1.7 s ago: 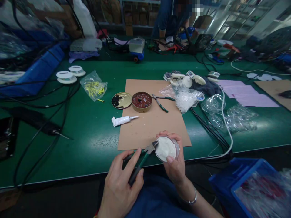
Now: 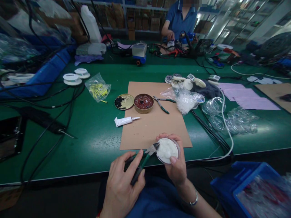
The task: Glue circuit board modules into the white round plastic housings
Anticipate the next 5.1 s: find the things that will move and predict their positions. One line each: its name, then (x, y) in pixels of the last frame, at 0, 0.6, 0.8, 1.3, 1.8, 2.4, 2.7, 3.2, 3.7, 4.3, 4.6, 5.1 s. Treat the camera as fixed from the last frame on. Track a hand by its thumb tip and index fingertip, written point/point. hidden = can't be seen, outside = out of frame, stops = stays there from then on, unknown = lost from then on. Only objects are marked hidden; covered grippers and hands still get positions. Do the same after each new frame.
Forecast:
left hand: (139, 169)/(142, 152) (134, 168)/(141, 152) (132, 167)/(141, 152) (132, 167)/(141, 154) (132, 170)/(135, 153) (133, 169)/(141, 153) (132, 168)/(141, 153) (132, 170)/(141, 155) stops
right hand: (171, 158)/(170, 139) (174, 156)/(167, 138) (173, 156)/(166, 139) (171, 156)/(164, 139) (172, 154)/(165, 138) (176, 150)/(166, 138) (176, 150)/(163, 136) (177, 150)/(164, 137) (175, 149)/(163, 137) stops

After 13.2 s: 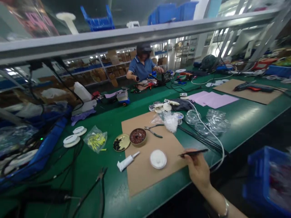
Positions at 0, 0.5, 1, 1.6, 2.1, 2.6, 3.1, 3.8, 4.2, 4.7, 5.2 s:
white round plastic housing: (158, 159) (158, 159) (158, 159) (158, 159) (158, 159) (158, 159) (157, 168) (151, 172) stops
black tweezers: (194, 153) (156, 139) (157, 139) (157, 141) (157, 143) (157, 146) (157, 147) (149, 151) stops
green and black wire stripper: hidden hidden (129, 195) (133, 189) (133, 185) (135, 174) (136, 171) (136, 167) stops
right hand: (187, 155)/(187, 152) (155, 146)/(154, 145) (155, 145)/(155, 145) (155, 148)/(154, 147) (154, 150)/(154, 149) (154, 152)/(154, 152) (154, 154)/(153, 155) (147, 159)/(149, 160) stops

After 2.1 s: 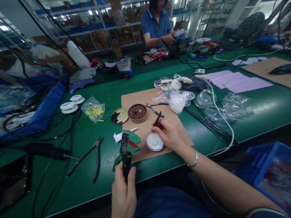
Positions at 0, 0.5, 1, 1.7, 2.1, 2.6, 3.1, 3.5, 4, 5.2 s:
white round plastic housing: (155, 141) (155, 141) (153, 145) (146, 148) (145, 149) (145, 149) (145, 149) (145, 148) (145, 148) (146, 150)
black tweezers: (157, 121) (156, 124) (156, 125) (147, 128) (148, 128) (148, 129) (148, 129) (148, 129) (148, 129) (143, 131)
green and black wire stripper: (126, 156) (129, 147) (130, 144) (131, 141) (130, 141) (130, 140) (129, 140) (129, 139) (130, 140) (84, 136)
left hand: (132, 167)/(130, 163) (139, 156)/(138, 154) unknown
right hand: (153, 127)/(153, 127) (152, 130)/(152, 129) (152, 132)/(151, 132) (144, 135)/(145, 137) (143, 135)/(145, 136) (143, 135)/(144, 137) (143, 136)/(144, 137) (143, 136)/(144, 138) (143, 136)/(144, 137) (140, 138)/(139, 139)

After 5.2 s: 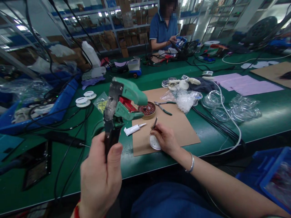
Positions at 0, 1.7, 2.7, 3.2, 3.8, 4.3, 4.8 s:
black tweezers: (155, 125) (157, 124) hidden hidden (149, 129) (149, 127) (146, 125)
green and black wire stripper: (111, 121) (120, 124) (123, 128) (139, 132) (136, 129) (94, 113) (106, 131)
left hand: (117, 146)/(115, 136) (125, 143)/(126, 145) (129, 151)/(127, 149) (135, 149)/(134, 151) (131, 145)/(130, 153) (103, 135)/(99, 144) (109, 138)/(104, 140)

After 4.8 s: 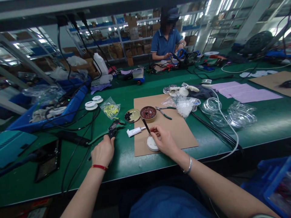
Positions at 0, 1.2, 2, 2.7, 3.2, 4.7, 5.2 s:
black tweezers: (147, 127) (136, 135) (149, 146) (149, 146) (150, 146) (148, 150) (149, 147)
left hand: (113, 138)/(109, 140) (134, 141)/(133, 138) (149, 149)/(150, 148) (148, 149)/(149, 149) (149, 149)/(150, 150) (149, 152)/(151, 146) (151, 148)/(151, 141)
right hand: (152, 133)/(150, 132) (155, 153)/(156, 134) (156, 151)/(155, 136) (156, 152)/(155, 137) (157, 152)/(154, 138) (156, 153)/(154, 139) (155, 151)/(155, 138)

